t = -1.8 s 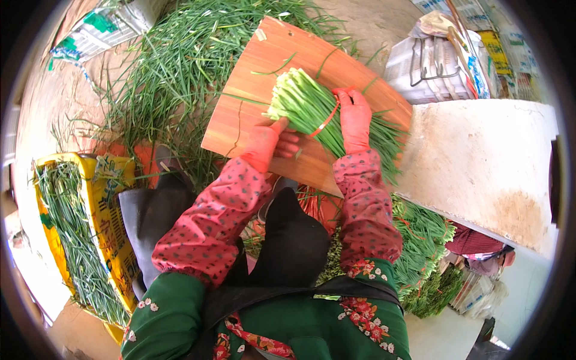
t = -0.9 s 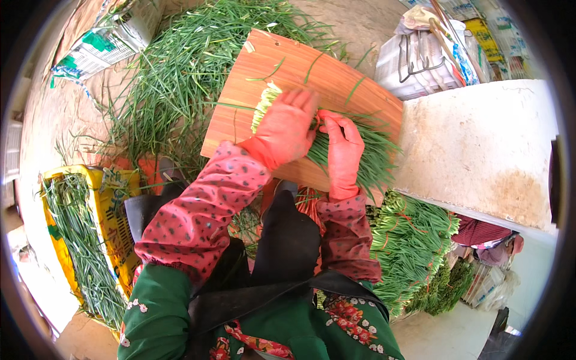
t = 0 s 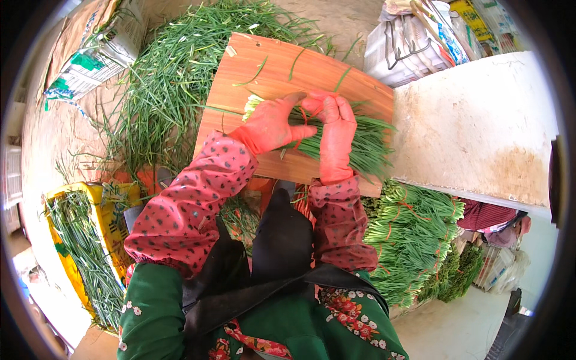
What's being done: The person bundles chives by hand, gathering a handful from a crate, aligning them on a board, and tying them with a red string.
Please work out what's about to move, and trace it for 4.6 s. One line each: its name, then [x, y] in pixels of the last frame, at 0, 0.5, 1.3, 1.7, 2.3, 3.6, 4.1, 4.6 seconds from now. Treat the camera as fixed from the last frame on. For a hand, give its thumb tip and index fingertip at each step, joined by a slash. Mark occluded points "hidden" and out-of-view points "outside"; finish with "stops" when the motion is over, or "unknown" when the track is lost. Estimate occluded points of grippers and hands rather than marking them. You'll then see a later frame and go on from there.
bundle of green chives: [313, 131] [312, 134] [319, 138] [324, 140] [266, 160] [207, 206] [189, 194] [203, 182]
red tie string: [303, 121] [304, 127] hidden hidden [258, 203] [221, 225] [216, 202] [224, 203]
left hand: [312, 134]/[299, 97] [295, 143]/[308, 109] [297, 144]/[300, 134] [301, 149]/[306, 118] [229, 186]/[270, 181] [197, 194]/[229, 187] [183, 186]/[194, 164] [188, 183]/[202, 168]
right hand: [327, 97]/[317, 93] [325, 100]/[314, 97] [320, 99]/[310, 101] [291, 105]/[284, 106] [287, 187]/[291, 157] [233, 246]/[247, 234] [233, 254]/[254, 245] [248, 283]/[257, 283]

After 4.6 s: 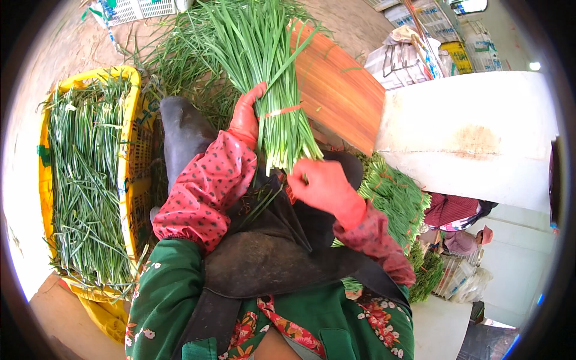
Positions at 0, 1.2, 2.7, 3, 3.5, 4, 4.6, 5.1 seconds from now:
bundle of green chives: [273, 90] [263, 84] [283, 92] [290, 96] [349, 91] [333, 95] [326, 100] [327, 103]
red tie string: [283, 111] [273, 102] [286, 109] [299, 113] [309, 100] [315, 92] [314, 99] [319, 103]
left hand: [263, 85]/[273, 82] [251, 82]/[260, 75] [254, 79]/[285, 84] [282, 106]/[289, 100] [321, 114]/[322, 75] [304, 106]/[318, 69] [291, 120]/[299, 94] [298, 128]/[302, 110]
right hand: [292, 178]/[300, 178] [293, 142]/[306, 144] [282, 144]/[303, 112] [278, 148]/[313, 113] [336, 97]/[329, 92] [341, 139]/[336, 138] [324, 86]/[328, 89] [320, 80]/[315, 84]

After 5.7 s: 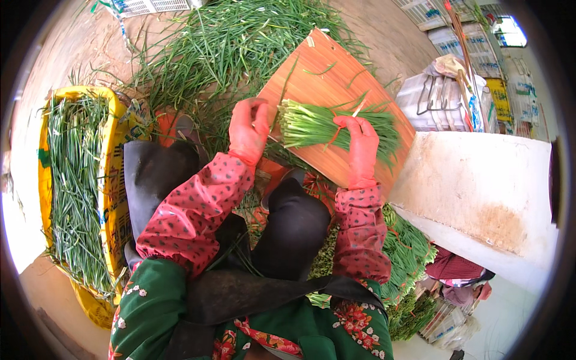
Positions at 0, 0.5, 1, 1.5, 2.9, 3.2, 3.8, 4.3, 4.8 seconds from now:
bundle of green chives: [333, 128] [335, 128] [338, 132] [338, 134] [350, 168] [349, 152] [287, 115] [277, 132] [266, 125]
red tie string: [337, 133] [332, 133] [333, 134] [336, 131] [331, 189] [335, 173] [286, 135] [283, 156] [273, 150]
left hand: [269, 109]/[266, 103] [294, 128]/[296, 121] [326, 140]/[332, 115] [329, 143]/[328, 141] [317, 177]/[341, 188] [316, 167]/[348, 175] [249, 142]/[301, 133] [255, 156]/[294, 148] [247, 156]/[282, 138]
right hand: [348, 119]/[342, 120] [340, 117]/[335, 116] [348, 125]/[342, 125] [351, 122]/[343, 123] [337, 221]/[354, 201] [322, 256]/[321, 251] [283, 279]/[286, 271] [269, 234]/[282, 231] [270, 270]/[274, 271]

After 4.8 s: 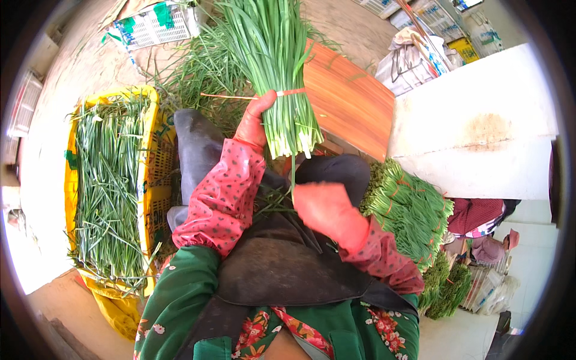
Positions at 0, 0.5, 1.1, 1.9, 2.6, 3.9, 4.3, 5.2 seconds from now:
bundle of green chives: [279, 76] [277, 77] [276, 76] [275, 82] [276, 85] [273, 90] [251, 76] [247, 79]
red tie string: [286, 93] [287, 96] [285, 91] [286, 96] [283, 99] [285, 106] [261, 85] [255, 90]
left hand: [271, 93]/[290, 88] [273, 96]/[285, 86] [269, 91]/[292, 91] [275, 98]/[293, 94] [271, 100]/[291, 100] [272, 104]/[284, 97] [244, 88]/[268, 84] [239, 93]/[267, 88]
right hand: [302, 202]/[306, 204] [299, 131]/[300, 115] [306, 192]/[306, 187] [303, 179]/[307, 178] [299, 177]/[310, 178] [297, 129]/[305, 126] [315, 224]/[320, 223] [281, 156]/[293, 156]

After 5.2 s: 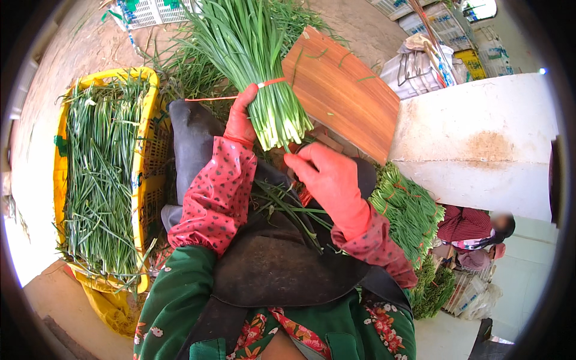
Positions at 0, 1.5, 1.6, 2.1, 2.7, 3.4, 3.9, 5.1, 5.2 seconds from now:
bundle of green chives: [261, 70] [283, 109] [286, 114] [307, 126] [329, 146] [343, 163] [347, 170] [368, 177] [379, 188]
red tie string: [268, 83] [288, 115] [288, 122] [311, 148] [325, 193] [344, 215] [344, 225] [363, 221] [364, 225]
left hand: [251, 85]/[280, 82] [251, 92]/[291, 99] [258, 97]/[293, 110] [295, 118]/[300, 115] [308, 149]/[308, 135] [318, 167]/[318, 152] [322, 183]/[322, 163] [337, 163]/[335, 148] [339, 170]/[339, 154]
right hand: [295, 158]/[306, 159] [305, 145]/[305, 139] [301, 154]/[300, 155] [303, 154]/[306, 134] [306, 170]/[312, 150] [357, 152]/[361, 146] [404, 142]/[393, 140] [386, 175]/[382, 171] [368, 172]/[372, 168]

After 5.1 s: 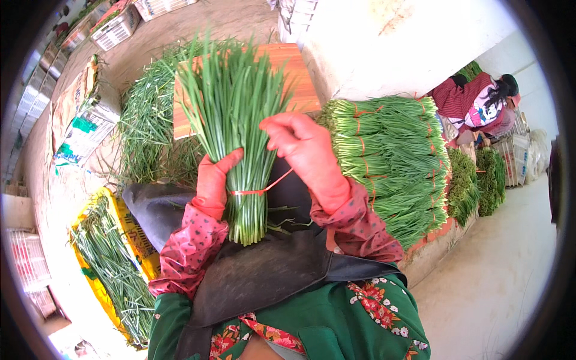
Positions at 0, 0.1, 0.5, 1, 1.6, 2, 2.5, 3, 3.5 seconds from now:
bundle of green chives: [243, 148] [246, 152] [245, 150] [245, 156] [336, 168] [406, 199] [412, 196] [410, 187] [410, 187]
red tie string: [250, 193] [253, 196] [252, 200] [248, 196] [359, 166] [429, 193] [441, 194] [438, 182] [438, 182]
left hand: [239, 153]/[234, 142] [246, 156]/[241, 143] [256, 163]/[249, 147] [242, 158]/[242, 146] [313, 126]/[340, 149] [277, 121]/[283, 137] [230, 119]/[240, 124] [221, 132]/[231, 133] [221, 142]/[231, 144]
right hand: [271, 128]/[269, 127] [257, 140]/[263, 132] [258, 140]/[266, 141] [290, 137]/[278, 147] [322, 185]/[329, 156] [412, 197]/[410, 196] [412, 186]/[414, 190] [311, 184]/[311, 187] [292, 194]/[295, 195]

